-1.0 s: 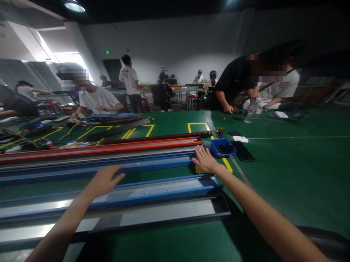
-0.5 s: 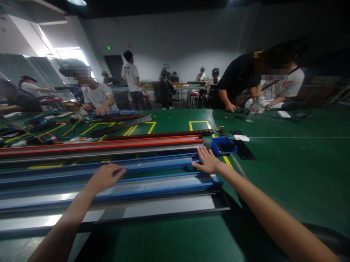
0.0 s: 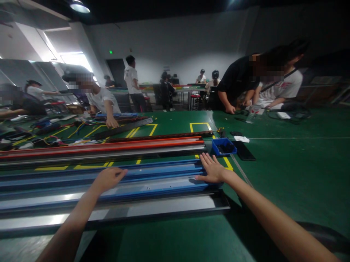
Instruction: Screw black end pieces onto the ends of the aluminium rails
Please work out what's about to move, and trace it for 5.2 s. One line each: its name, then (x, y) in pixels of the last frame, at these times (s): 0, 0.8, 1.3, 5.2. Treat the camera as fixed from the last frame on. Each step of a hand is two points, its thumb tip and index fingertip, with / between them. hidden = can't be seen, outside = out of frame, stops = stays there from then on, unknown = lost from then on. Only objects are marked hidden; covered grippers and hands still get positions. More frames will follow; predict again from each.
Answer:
blue aluminium rail: (100, 177) (102, 181) (117, 178) (117, 178)
black and silver aluminium rail: (112, 213) (112, 213) (112, 213) (122, 157)
left hand: (128, 170)/(125, 175) (126, 170)/(121, 176) (138, 157)/(136, 156) (92, 168)/(90, 167)
right hand: (195, 177)/(199, 156) (199, 172)/(199, 158) (193, 154)/(193, 147) (210, 155)/(207, 149)

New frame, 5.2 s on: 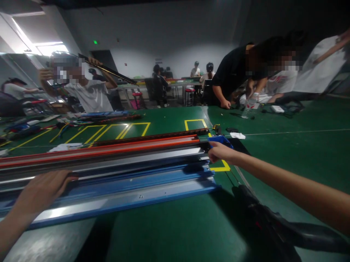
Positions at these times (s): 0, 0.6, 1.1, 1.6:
black and silver aluminium rail: (107, 166) (110, 161) (111, 160) (113, 158)
left hand: (74, 178)/(72, 177) (90, 168)/(87, 168) (96, 165)/(94, 164) (102, 163)/(99, 164)
right hand: (206, 156)/(202, 149) (195, 146)/(196, 147) (194, 146)/(195, 147) (192, 145)/(193, 145)

